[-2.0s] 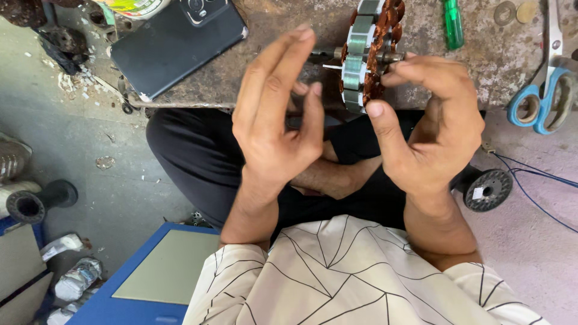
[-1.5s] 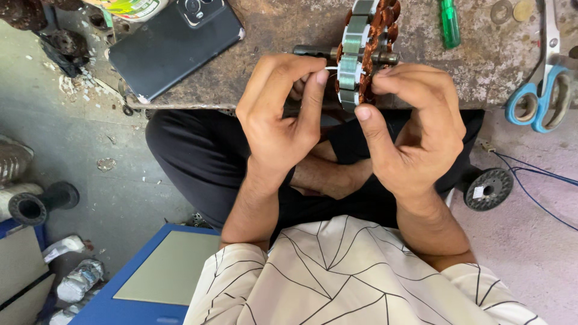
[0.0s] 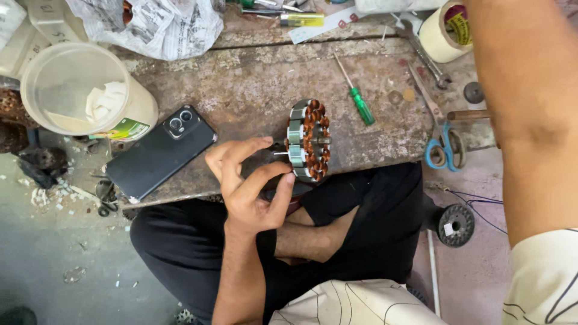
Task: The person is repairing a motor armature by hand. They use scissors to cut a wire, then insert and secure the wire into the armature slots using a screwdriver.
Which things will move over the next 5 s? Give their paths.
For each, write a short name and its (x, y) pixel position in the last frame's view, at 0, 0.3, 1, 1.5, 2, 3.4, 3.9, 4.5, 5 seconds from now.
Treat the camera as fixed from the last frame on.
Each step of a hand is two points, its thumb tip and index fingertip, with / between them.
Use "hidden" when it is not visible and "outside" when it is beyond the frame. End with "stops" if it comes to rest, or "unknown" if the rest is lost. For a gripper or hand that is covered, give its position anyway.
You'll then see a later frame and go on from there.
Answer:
copper-wound motor armature: (307, 141) (307, 141) (315, 147) (313, 149) (319, 153) (326, 156) (326, 157) (331, 154) (321, 158)
left hand: (291, 174)/(287, 167) (299, 178)/(294, 171) (333, 204)/(315, 148) (331, 196)/(313, 133) (334, 205)/(317, 142) (302, 195)/(304, 158) (302, 192)/(302, 157) (304, 190)/(302, 156) (301, 196)/(300, 148)

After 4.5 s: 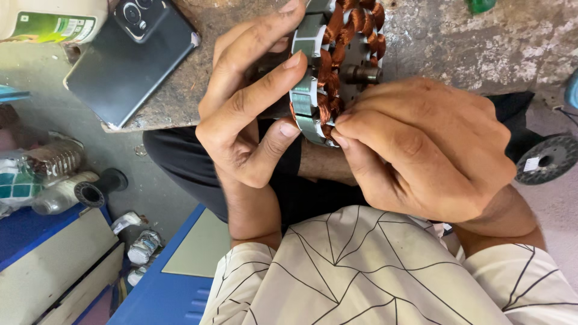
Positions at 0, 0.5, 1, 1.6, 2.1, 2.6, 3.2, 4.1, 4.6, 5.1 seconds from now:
copper-wound motor armature: (337, 69) (328, 69) (313, 73) (414, 49) (422, 55) (419, 56) (409, 53) (315, 64) (307, 72) (308, 70)
white insulating sleeve: (332, 127) (315, 122) (307, 113) hidden hidden hidden (411, 88) (306, 89) (288, 107) (288, 104)
left hand: (298, 125)/(300, 62) (294, 134)/(296, 45) (330, 142)/(292, 35) (391, 148)/(368, 51) (392, 152)/(372, 50) (389, 154)/(366, 55) (382, 153)/(355, 47) (328, 141)/(280, 38) (331, 134)/(254, 58) (331, 130)/(256, 60)
right hand: (340, 111)/(348, 110) (334, 112)/(337, 103) (359, 102)/(360, 87) (477, 72)/(501, 51) (495, 77)/(508, 54) (487, 86)/(501, 66) (482, 80)/(504, 60) (373, 93)/(381, 72) (354, 100)/(357, 82) (352, 105)/(361, 92)

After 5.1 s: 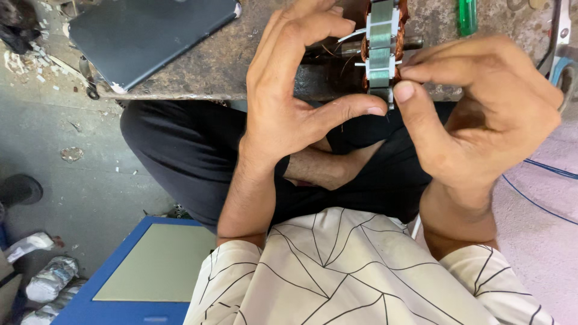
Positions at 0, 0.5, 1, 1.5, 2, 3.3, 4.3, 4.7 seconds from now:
white insulating sleeve: (378, 64) (380, 82) stops
left hand: (380, 108)/(343, 26) (367, 111)/(344, 78) (351, 92)/(339, 81) (353, 93)/(329, 85) (376, 114)/(365, 73) (417, 150)/(409, 145) (367, 93)/(352, 82) (349, 94)/(339, 78)
right hand: (406, 85)/(418, 73) (419, 72)/(430, 83) (415, 84)/(460, 52) (404, 87)/(441, 56) (416, 85)/(417, 83) (404, 140)/(425, 121) (426, 86)/(442, 75) (417, 87)/(436, 70)

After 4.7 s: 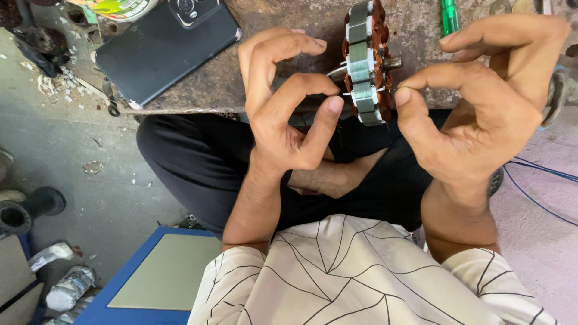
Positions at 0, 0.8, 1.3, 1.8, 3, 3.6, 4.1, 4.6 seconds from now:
white insulating sleeve: (364, 92) (364, 92) (364, 92) (364, 92) (364, 92) (363, 98) (347, 100) (344, 104)
left hand: (340, 104)/(330, 91) (344, 105)/(334, 92) (345, 104)/(336, 91) (344, 107)/(338, 92) (290, 109)/(284, 74) (344, 101)/(342, 88) (337, 105)/(336, 102) (340, 107)/(337, 102)
right hand: (401, 96)/(417, 80) (401, 97)/(417, 84) (387, 95)/(397, 81) (394, 97)/(408, 81) (392, 105)/(404, 98) (387, 103)/(400, 91) (384, 104)/(394, 93) (357, 133)/(403, 76)

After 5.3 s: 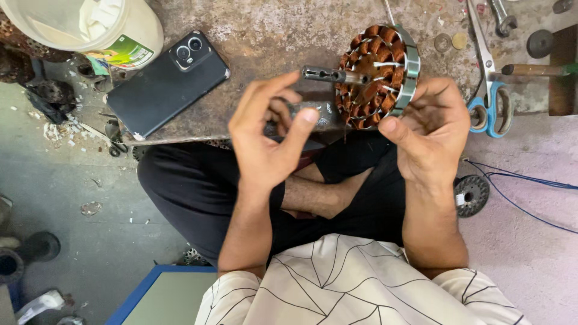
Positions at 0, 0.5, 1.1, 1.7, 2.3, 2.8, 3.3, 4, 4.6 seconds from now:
copper-wound motor armature: (376, 78) (333, 115) (323, 127) (366, 75) (351, 66) (311, 76) (332, 79) (334, 69) (338, 68)
left hand: (308, 111)/(293, 84) (314, 111)/(310, 100) (316, 127)/(307, 112) (380, 65)/(347, 56) (317, 55)/(316, 30) (308, 105)/(271, 94) (340, 101)/(336, 83) (346, 105)/(338, 89) (344, 108)/(342, 90)
right hand: (386, 120)/(413, 101) (441, 83)/(459, 59) (453, 66)/(478, 58) (349, 117)/(410, 64) (372, 122)/(429, 88) (315, 284)/(333, 270) (375, 116)/(362, 119) (381, 93)/(359, 81) (377, 134)/(345, 123)

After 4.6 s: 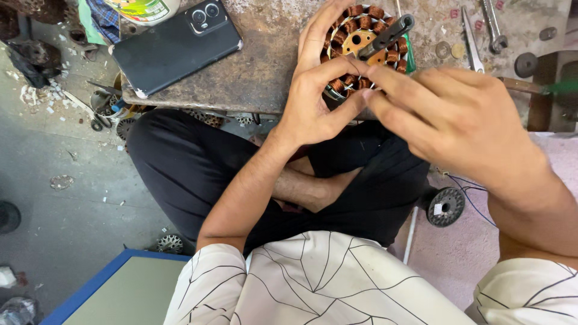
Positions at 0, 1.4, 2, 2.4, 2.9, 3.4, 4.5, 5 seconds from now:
left hand: (365, 91)/(367, 72) (365, 85)/(367, 80) (368, 88)/(368, 81) (368, 83)/(369, 75) (376, 78)/(376, 72) stops
right hand: (402, 111)/(377, 94) (399, 84)/(381, 77) (384, 80)/(382, 72) (393, 76)/(389, 70) (398, 72)/(397, 62) (393, 72)/(397, 59) (404, 98)/(407, 84) (409, 89)/(414, 77)

